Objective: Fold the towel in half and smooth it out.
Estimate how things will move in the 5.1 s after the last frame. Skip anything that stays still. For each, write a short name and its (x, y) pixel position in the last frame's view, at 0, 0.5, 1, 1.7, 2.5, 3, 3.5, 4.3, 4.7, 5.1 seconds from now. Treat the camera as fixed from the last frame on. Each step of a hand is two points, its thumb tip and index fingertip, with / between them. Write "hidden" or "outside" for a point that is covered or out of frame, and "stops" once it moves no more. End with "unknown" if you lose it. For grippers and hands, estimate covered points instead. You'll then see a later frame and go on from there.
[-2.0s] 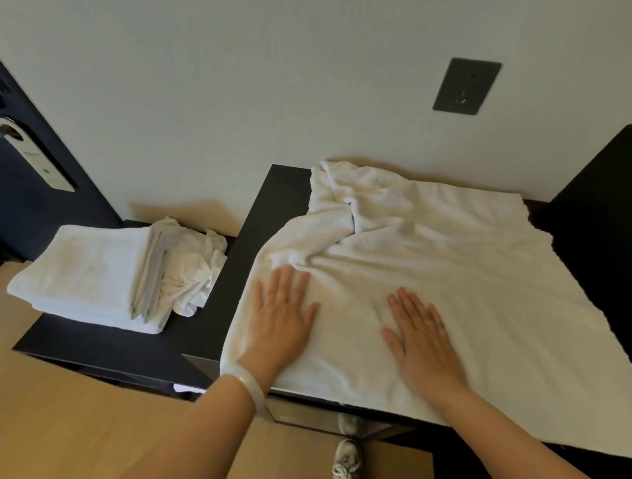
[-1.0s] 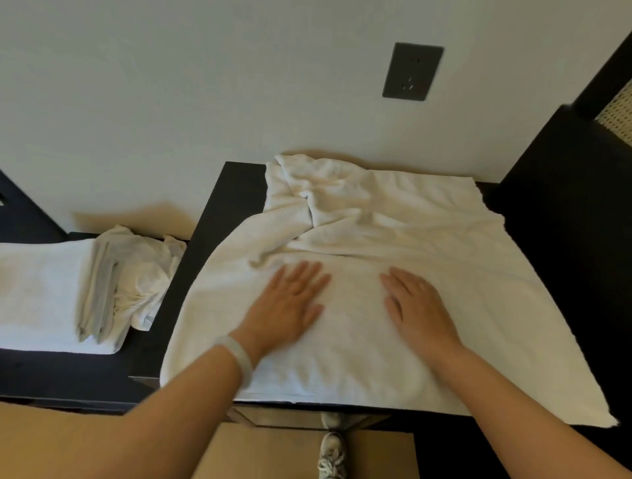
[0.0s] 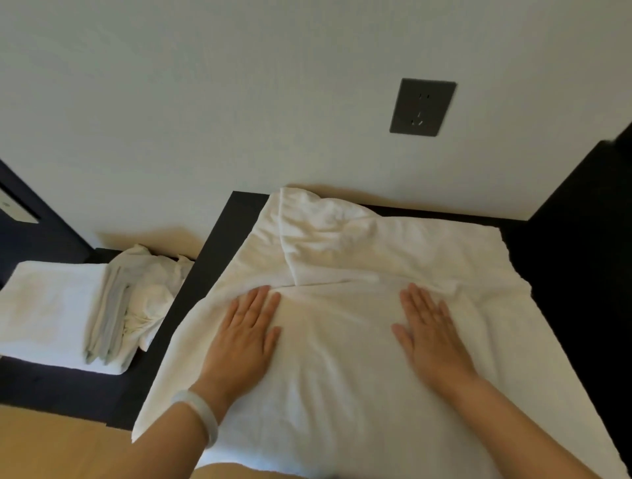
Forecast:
large white towel: (365, 341) (366, 320) (355, 302) (365, 310) (350, 317) (360, 301) (371, 303) (366, 291) (353, 280) (345, 266)
left hand: (275, 325)/(272, 292) (274, 334)/(277, 314) (225, 238)/(219, 243) (284, 281)/(279, 261) (282, 306)/(279, 282) (384, 319)/(378, 312) (380, 318)/(385, 295) (325, 301)/(324, 277) (251, 223)/(242, 217) (250, 192)/(249, 201)
right hand: (395, 326)/(401, 299) (388, 322)/(395, 302) (365, 305)/(360, 289) (380, 299)/(373, 280) (413, 325)/(402, 294) (531, 351)/(546, 360) (564, 345)/(567, 338) (388, 283)/(389, 255) (397, 225)/(392, 220) (389, 215)/(392, 209)

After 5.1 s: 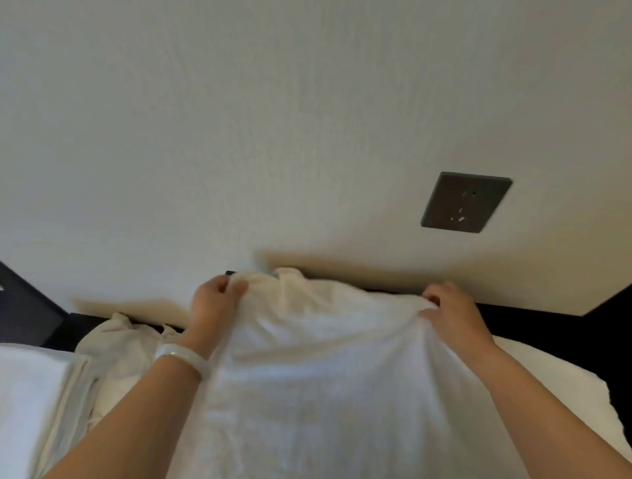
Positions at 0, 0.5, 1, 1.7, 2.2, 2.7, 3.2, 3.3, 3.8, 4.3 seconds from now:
large white towel: (365, 390) (349, 383) (366, 421) (350, 397) (345, 349) (368, 395) (386, 441) (390, 456) outside (382, 421)
left hand: (247, 284)/(244, 296) (256, 283)/(256, 283) (208, 343)/(234, 349) (209, 287)/(226, 283) (230, 243)/(233, 238) (266, 383)/(256, 357) (251, 396)/(246, 353) (247, 406)/(242, 360) outside/(222, 427) (255, 350)/(252, 318)
right hand: (416, 315)/(421, 310) (393, 319)/(386, 311) (410, 338)/(389, 344) (396, 337)/(389, 310) (441, 268)/(424, 259) (430, 380)/(437, 369) (420, 423)/(421, 385) (423, 432)/(424, 390) outside/(424, 460) (410, 344)/(398, 335)

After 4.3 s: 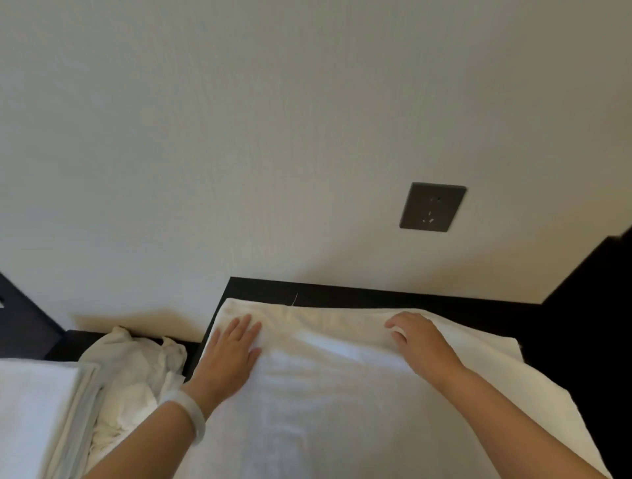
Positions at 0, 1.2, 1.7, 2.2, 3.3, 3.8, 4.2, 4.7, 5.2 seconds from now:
large white towel: (375, 395) (360, 371) (368, 379) (386, 371) (393, 370) (392, 368) (392, 370) (393, 368) (386, 370)
left hand: (262, 341)/(257, 316) (241, 306)/(252, 293) (398, 348)/(394, 330) (397, 352)/(394, 327) (406, 309)/(411, 301) (409, 301)/(409, 297) (419, 306)/(407, 297) (417, 311)/(412, 306) (418, 327)/(409, 312)
right hand: (396, 327)/(385, 322) (376, 301)/(384, 293) (509, 341)/(506, 331) (516, 318)/(525, 310) (510, 326)/(514, 315) (502, 308)/(510, 309) (499, 314)/(512, 316) (504, 304)/(514, 303) (481, 309)/(501, 299)

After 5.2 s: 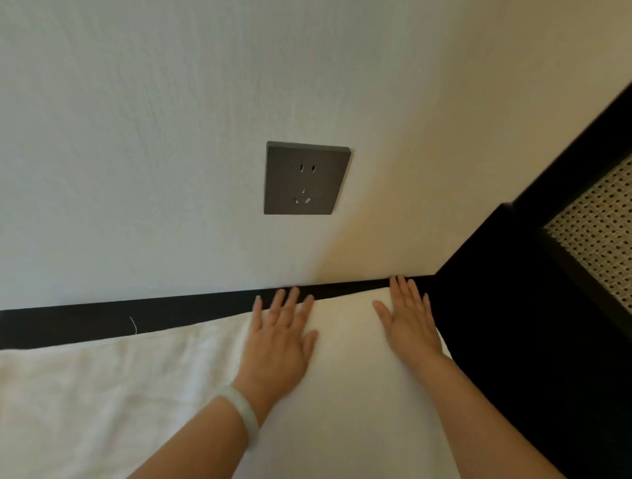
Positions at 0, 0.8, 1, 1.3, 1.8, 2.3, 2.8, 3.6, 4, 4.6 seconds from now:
large white towel: (272, 395) (250, 419) (246, 437) (234, 453) (241, 454) (220, 446) (228, 460) outside outside outside
left hand: (309, 333)/(300, 310) (163, 420)/(172, 373) (67, 356)/(51, 318) (46, 386)/(36, 345) (203, 401)/(201, 356) (205, 394)/(196, 351) (201, 400)/(189, 342) (238, 427)/(234, 377) (16, 440)/outside outside/(65, 452)
right hand: (378, 297)/(399, 276) (223, 368)/(238, 346) (219, 373)/(234, 327) (221, 367)/(231, 322) (214, 383)/(229, 327) (347, 350)/(343, 307) (379, 329)/(394, 297) (264, 407)/(268, 344) (262, 395)/(267, 345) outside/(182, 454)

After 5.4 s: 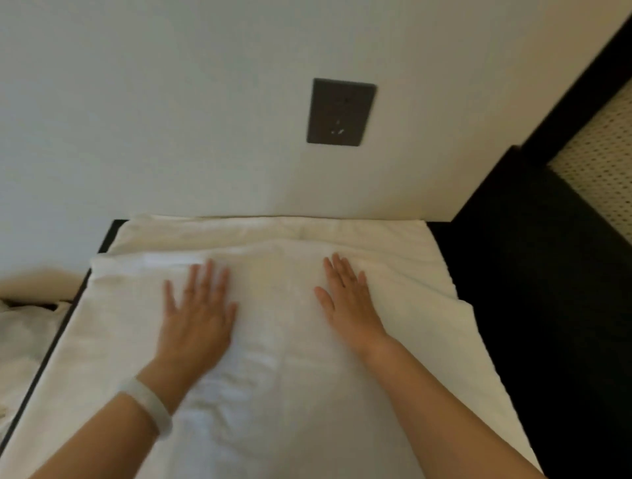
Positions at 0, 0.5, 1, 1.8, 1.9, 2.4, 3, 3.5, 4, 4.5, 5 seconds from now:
large white towel: (272, 341) (274, 357) (287, 366) (275, 367) (276, 370) (282, 377) (284, 373) (290, 340) (278, 343) (276, 353) (294, 355)
left hand: (233, 298)/(222, 272) (286, 344)/(280, 313) (215, 330)/(207, 294) (171, 343)/(171, 306) (175, 342)/(172, 305) (173, 371)/(171, 329) (214, 407)/(209, 358) (276, 367)/(270, 330) (240, 399)/(235, 351) (204, 422)/(200, 365) (88, 459)/(74, 398)
right hand: (315, 286)/(326, 259) (392, 319)/(410, 291) (368, 309)/(374, 277) (394, 312)/(405, 282) (396, 308)/(408, 279) (364, 334)/(373, 299) (344, 374)/(352, 335) (287, 348)/(295, 303) (371, 358)/(386, 318) (420, 391)/(438, 342) (223, 423)/(230, 357)

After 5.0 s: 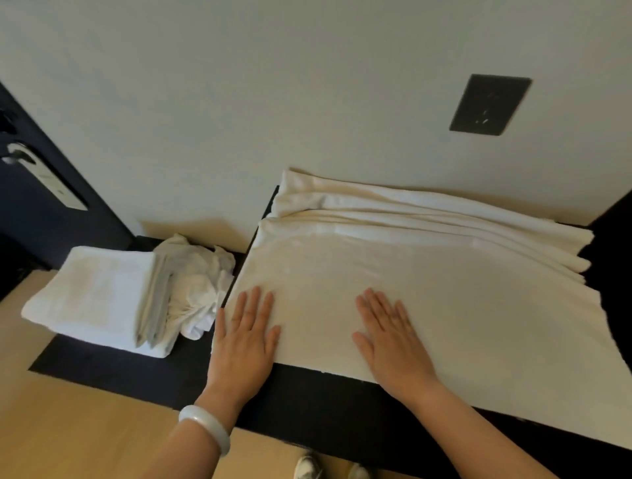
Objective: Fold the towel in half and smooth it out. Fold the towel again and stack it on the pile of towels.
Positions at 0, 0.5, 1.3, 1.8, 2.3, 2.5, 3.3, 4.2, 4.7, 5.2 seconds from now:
large white towel: (420, 296) (417, 293) (433, 286) (430, 274) (418, 307) (405, 303) (406, 268) (403, 300) (393, 293) (392, 286)
left hand: (275, 326)/(265, 288) (238, 320)/(224, 295) (232, 296)/(241, 287) (248, 270)/(260, 258) (242, 268)/(253, 275) (254, 238)/(263, 247) (267, 184)/(272, 195) (262, 266)/(255, 279) (261, 209)/(258, 220) (282, 207)/(277, 223)
right hand: (359, 332)/(362, 292) (394, 386)/(382, 355) (373, 386)/(372, 337) (446, 316)/(440, 318) (519, 357)/(516, 362) (468, 268)/(470, 272) (500, 210)/(506, 211) (474, 299)/(482, 311) (482, 246)/(495, 256) (463, 241)/(474, 251)

